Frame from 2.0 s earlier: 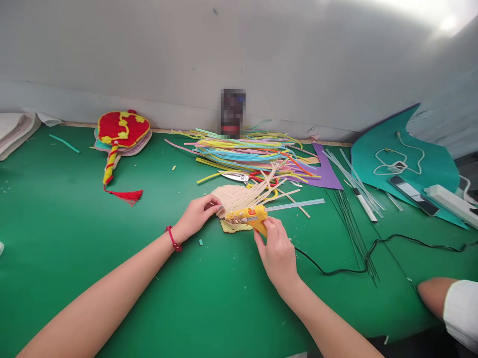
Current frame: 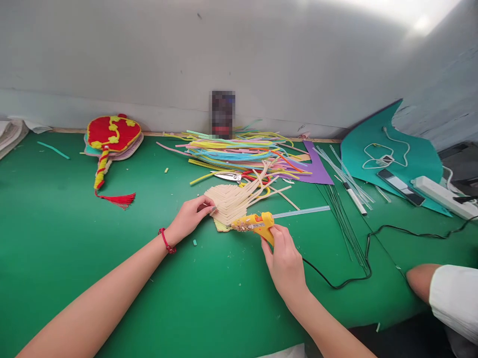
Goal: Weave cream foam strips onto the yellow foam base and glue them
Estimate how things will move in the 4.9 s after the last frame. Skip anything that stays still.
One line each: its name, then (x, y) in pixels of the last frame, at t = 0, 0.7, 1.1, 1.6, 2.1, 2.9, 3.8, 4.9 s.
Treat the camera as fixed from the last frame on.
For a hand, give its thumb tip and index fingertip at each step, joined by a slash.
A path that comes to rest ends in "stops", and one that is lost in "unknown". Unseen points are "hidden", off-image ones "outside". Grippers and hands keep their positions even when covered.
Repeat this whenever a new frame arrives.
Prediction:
yellow hot glue gun: (260, 223) (307, 204) (305, 198) stops
cream strip: hidden hidden hidden (248, 211) (245, 216) (242, 217) (232, 231) (235, 216)
left hand: (216, 207)/(214, 210) (215, 208)/(215, 210) (214, 207)/(214, 209) (223, 224)/(226, 227) (224, 227)/(228, 231) (200, 215)/(199, 220) (202, 210)/(202, 194) (213, 235)/(217, 228)
right hand: (267, 238)/(264, 230) (305, 216)/(313, 210) (304, 204)/(314, 197) (256, 199)/(255, 192) (254, 204)/(252, 206) (256, 201)/(256, 202) (244, 210)/(244, 210) (252, 203)/(255, 204)

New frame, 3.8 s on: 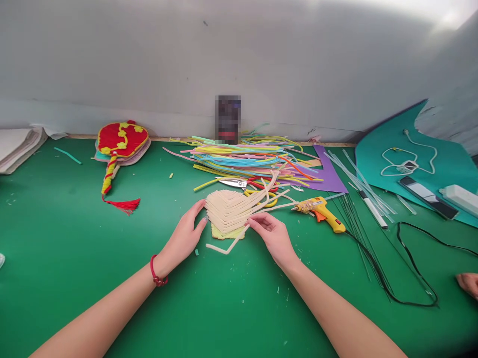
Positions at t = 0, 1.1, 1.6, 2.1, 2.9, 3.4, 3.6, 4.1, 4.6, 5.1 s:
cream strip: (236, 242) (239, 226) stops
left hand: (206, 217)/(206, 200) (216, 246)/(219, 238) (224, 261)/(220, 237) (228, 264)/(221, 236) (229, 264)/(229, 237) (230, 264)/(226, 237) (229, 264)/(226, 237) (229, 264)/(225, 237) (229, 261)/(225, 236) (212, 238)/(217, 224)
right hand: (249, 220)/(249, 220) (257, 213)/(260, 214) (255, 217)/(257, 217) (254, 216)/(256, 217) (252, 218)/(253, 220) (249, 219)/(251, 223) (250, 219)/(251, 223) (249, 219)/(251, 223) (253, 219)/(251, 219) (246, 224)/(241, 225)

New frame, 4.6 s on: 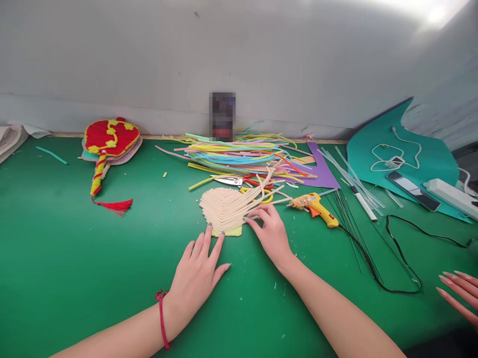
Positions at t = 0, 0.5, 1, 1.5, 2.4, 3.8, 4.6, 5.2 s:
cream strip: (235, 225) (235, 226) hidden hidden hidden (210, 236) stops
left hand: (227, 260)/(222, 235) (209, 238)/(213, 223) (206, 219)/(208, 219) (207, 221)/(207, 219) (208, 224)/(208, 221) (199, 215)/(199, 198) (166, 227)/(169, 209) (187, 267)/(186, 243)
right hand: (249, 217)/(247, 217) (242, 222)/(237, 224) (228, 243)/(219, 235) (228, 242)/(219, 235) (228, 241)/(219, 235) (225, 249)/(212, 240) (223, 249)/(210, 240) (204, 263)/(191, 244)

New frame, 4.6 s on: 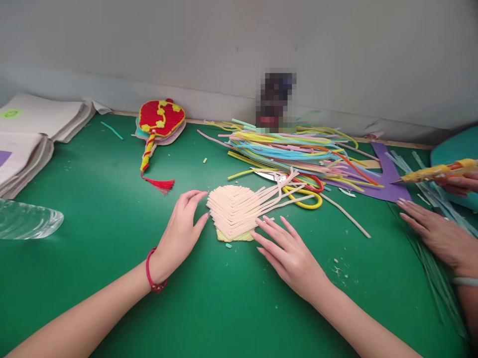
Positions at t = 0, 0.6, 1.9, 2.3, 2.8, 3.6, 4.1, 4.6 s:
left hand: (206, 212)/(209, 195) (224, 258)/(222, 233) (220, 254)/(220, 228) (227, 261)/(225, 234) (229, 269)/(231, 235) (234, 279)/(236, 241) (234, 278)/(235, 241) (233, 276)/(235, 239)
right hand: (264, 249)/(250, 236) (239, 258)/(228, 235) (240, 259)/(228, 238) (240, 259)/(227, 236) (240, 259)/(228, 238) (260, 233)/(252, 228) (254, 243)/(246, 230) (251, 248)/(245, 230)

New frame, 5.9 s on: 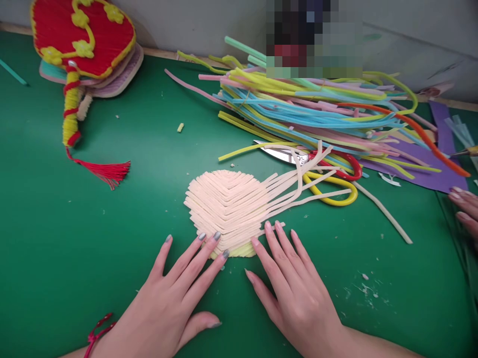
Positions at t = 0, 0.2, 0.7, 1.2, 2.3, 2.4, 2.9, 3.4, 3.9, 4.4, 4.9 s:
cream strip: (385, 211) (385, 211) (385, 211) (385, 211) outside outside (249, 317) (249, 319) (231, 315) (225, 316) (224, 329)
left hand: (225, 314)/(228, 257) (225, 314)/(228, 257) (219, 300)/(215, 239) (222, 308)/(225, 255) outside/(206, 309) outside/(206, 305) (204, 303)/(213, 318) (210, 308)/(219, 317) (208, 312)/(217, 324) (201, 311)/(212, 314) (196, 352)/(220, 325)
right hand: (252, 270)/(253, 241) (247, 274)/(256, 240) (246, 270)/(260, 232) (251, 267)/(260, 231) (290, 351)/outside outside (258, 323)/(251, 329) unknown

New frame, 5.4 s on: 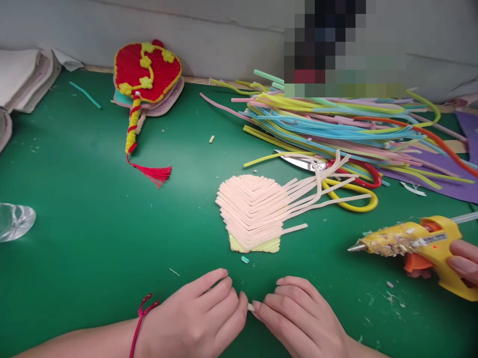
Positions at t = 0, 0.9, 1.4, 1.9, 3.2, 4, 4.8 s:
yellow hot glue gun: (426, 247) (426, 247) (426, 247) (426, 247) (410, 253) (422, 222) outside
cream strip: (251, 307) (251, 313) (280, 308) (268, 319) hidden hidden (298, 285)
left hand: (238, 316)/(248, 303) (239, 321)/(249, 311) (241, 346)/(239, 353) (243, 350)/outside (250, 212)/(236, 198) (275, 195)/(260, 182) (304, 281)/(294, 264)
right hand: (270, 313)/(255, 309) (274, 322)/(251, 316) (265, 340)/(253, 347) (269, 356)/outside (457, 258)/(440, 249) (438, 236)/(427, 235) (312, 291)/(290, 265)

